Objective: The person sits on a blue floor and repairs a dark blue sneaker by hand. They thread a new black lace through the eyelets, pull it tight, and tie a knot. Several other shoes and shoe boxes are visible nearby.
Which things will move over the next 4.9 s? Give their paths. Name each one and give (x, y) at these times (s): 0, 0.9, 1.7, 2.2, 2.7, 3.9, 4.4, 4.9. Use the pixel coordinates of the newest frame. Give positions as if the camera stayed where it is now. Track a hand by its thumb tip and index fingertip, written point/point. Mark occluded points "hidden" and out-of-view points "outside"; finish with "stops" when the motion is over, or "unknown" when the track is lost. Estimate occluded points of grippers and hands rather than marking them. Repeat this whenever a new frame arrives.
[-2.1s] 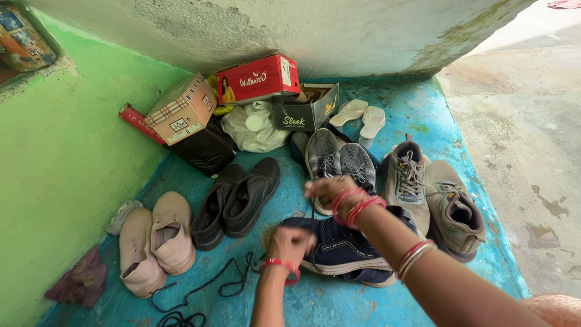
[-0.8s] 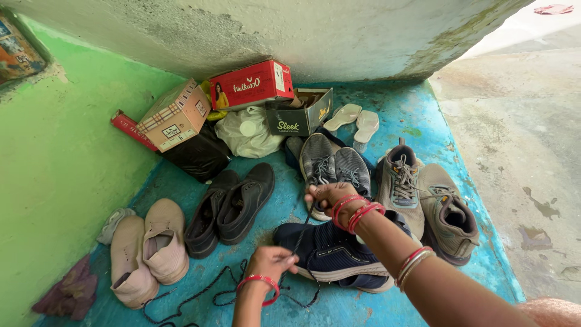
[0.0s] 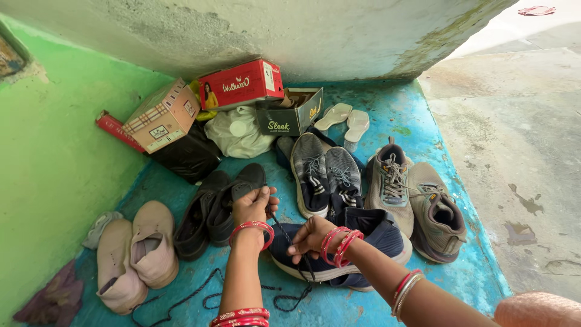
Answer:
dark blue sneaker with white sole: (350, 241) (338, 249) (388, 183) (406, 184) (395, 182) (371, 205) (362, 207) (368, 209)
black shoelace: (285, 236) (302, 268) (323, 210) (330, 228) (336, 210) (312, 243) (312, 241) (321, 259)
left hand: (267, 187)/(275, 191) (294, 212)/(293, 221) (314, 172)/(307, 169) (333, 182)/(329, 182) (334, 200)/(323, 186) (304, 190)/(271, 183) (305, 195)/(285, 189) (323, 198)/(323, 200)
right hand: (289, 251)/(293, 252) (328, 220)/(358, 224) (350, 183)/(340, 193) (343, 199)/(341, 195) (336, 204)/(335, 199) (336, 210)/(333, 201) (354, 215)/(339, 211) (347, 216)/(330, 213)

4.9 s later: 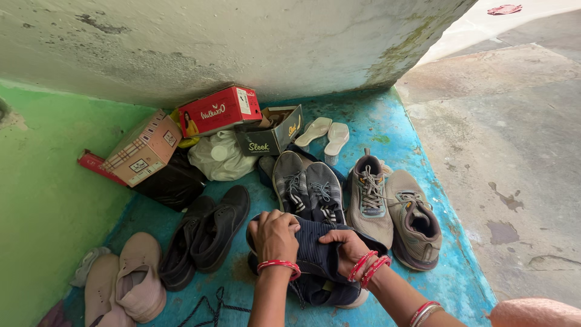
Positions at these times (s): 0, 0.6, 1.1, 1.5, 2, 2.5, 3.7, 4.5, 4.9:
dark blue sneaker with white sole: (316, 245) (314, 247) (310, 245) (308, 264) (320, 257) (322, 254) (269, 265) (271, 259) (272, 258)
black shoelace: (298, 286) (297, 288) (290, 271) (286, 298) (293, 285) (294, 284) (366, 215) (353, 264) (356, 270)
left hand: (297, 224)/(297, 225) (293, 218)/(295, 212) (267, 243)/(246, 235) (263, 240)/(239, 238) (286, 232)/(270, 229) (287, 229)/(271, 222) (222, 257)/(206, 261) (236, 238)/(218, 233) (236, 232)/(218, 226)
right hand: (322, 239)/(306, 236) (322, 242)/(307, 238) (325, 236)/(315, 235) (338, 259)/(317, 248) (346, 248)/(336, 253) (355, 245)/(345, 249) (428, 196)/(426, 193) (327, 242)/(325, 242) (319, 252)/(324, 245)

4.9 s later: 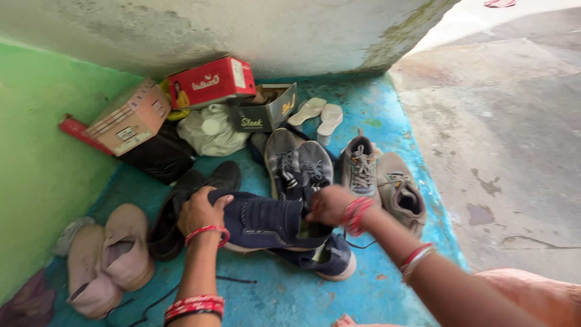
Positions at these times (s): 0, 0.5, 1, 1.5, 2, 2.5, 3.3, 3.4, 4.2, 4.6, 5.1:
dark blue sneaker with white sole: (268, 223) (270, 225) (268, 227) (270, 224) (270, 230) (268, 235) stops
black shoelace: (348, 238) (304, 233) (363, 242) (369, 241) (301, 226) (295, 197) (269, 181) (266, 183) (272, 199) (273, 206) (267, 213)
left hand: (231, 196)/(212, 190) (228, 205)/(216, 193) (240, 208)/(225, 192) (253, 223)/(218, 188) (241, 230)/(216, 202) (292, 201)/(291, 194) (249, 192)/(253, 192) (247, 195)/(251, 196) (272, 184)/(270, 181) (269, 187)/(270, 186) (252, 201)/(250, 205)
right hand: (313, 220)/(318, 214) (314, 222)/(309, 218) (294, 225)/(291, 213) (298, 224)/(293, 220) (304, 218)/(304, 221) (301, 196)/(300, 198) (310, 165)/(309, 166) (315, 163)/(313, 163) (271, 195)/(271, 197) (279, 196)/(279, 194) (288, 211)/(287, 211)

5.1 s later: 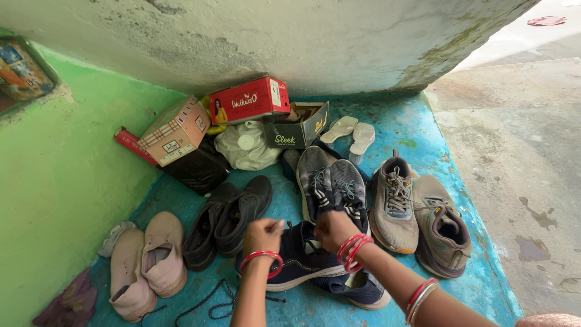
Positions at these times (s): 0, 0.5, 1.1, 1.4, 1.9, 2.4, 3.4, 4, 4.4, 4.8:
dark blue sneaker with white sole: (298, 257) (303, 256) (322, 240) (327, 233) (331, 218) (333, 217) (334, 224) (327, 220) (330, 230) (326, 230)
black shoelace: (298, 234) (302, 234) (306, 235) (312, 230) (319, 219) (322, 216) (320, 218) (315, 214) (317, 220) (311, 220)
left hand: (284, 222)/(281, 225) (262, 254)/(250, 250) (281, 220)/(267, 211) (291, 214)/(276, 202) (313, 231)/(310, 213) (318, 232)/(315, 215) (320, 238)/(313, 226) (315, 231)/(312, 225) (318, 237)/(313, 235) (310, 236)/(307, 236)
right hand: (318, 234)/(317, 233) (334, 261)/(332, 255) (338, 258)/(338, 243) (309, 245)/(305, 214) (302, 228)/(297, 189) (314, 238)/(310, 202) (302, 224)/(302, 186) (295, 215)/(288, 195) (337, 246)/(337, 236) (338, 245)/(330, 239)

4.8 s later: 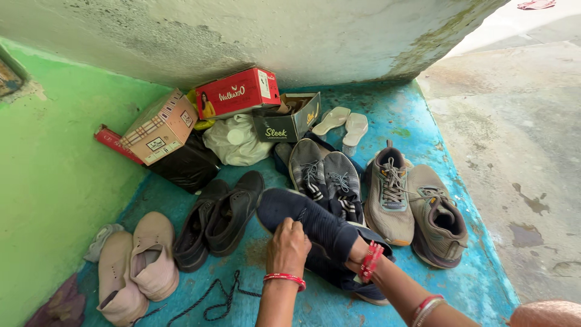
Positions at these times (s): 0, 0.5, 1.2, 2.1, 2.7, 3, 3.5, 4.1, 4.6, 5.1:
dark blue sneaker with white sole: (318, 225) (311, 231) (310, 235) (314, 233) (311, 240) (313, 236) (317, 233) (322, 224) (317, 227) (316, 233)
black shoelace: (301, 215) (297, 225) (292, 238) (296, 234) (288, 234) (292, 234) (300, 228) (305, 223) (302, 226) (288, 228)
left hand: (302, 233)/(298, 232) (296, 235)/(295, 234) (291, 244)/(291, 236) (295, 247)/(295, 240) (291, 250)/(256, 219) (296, 253)/(283, 228) (305, 252)/(296, 228) (305, 241)/(301, 222) (301, 245)/(299, 227) (264, 218)/(271, 220)
right hand: (330, 239)/(322, 233) (300, 233)/(297, 227) (297, 236)/(317, 234) (303, 240)/(315, 233) (299, 246)/(300, 239) (303, 241)/(307, 235) (310, 237)/(308, 235) (315, 231)/(315, 227) (311, 237)/(311, 230) (309, 237)/(311, 226)

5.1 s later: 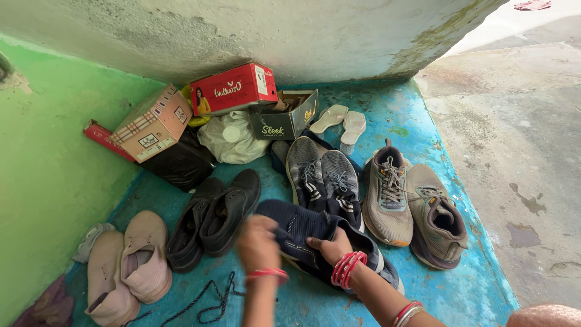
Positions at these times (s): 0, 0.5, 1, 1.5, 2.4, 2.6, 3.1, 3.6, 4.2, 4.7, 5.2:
dark blue sneaker with white sole: (315, 236) (314, 234) (324, 239) (331, 248) (298, 268) (298, 263) (305, 259) (324, 267) (324, 266) (319, 265) (318, 264)
black shoelace: (286, 232) (223, 236) (216, 222) (201, 213) (256, 231) (269, 257) (279, 306) (319, 301) (317, 308) stops
left hand: (262, 222)/(269, 223) (116, 189)/(120, 190) (108, 180)/(108, 183) (75, 156)/(77, 158) (248, 224)/(249, 228) (236, 252)/(234, 255) (270, 246)/(266, 246) (288, 254)/(291, 249) (293, 258)/(294, 254) (292, 257)/(289, 239) (291, 261)/(290, 238)
right hand: (308, 240)/(310, 229) (313, 236)/(320, 230) (321, 245)/(331, 236) (284, 260)/(275, 234) (266, 229)/(266, 227) (287, 229)/(295, 230) (305, 243)/(304, 234) (305, 251)/(327, 248) (306, 249)/(328, 249) (303, 248)/(319, 250) (301, 249)/(311, 248)

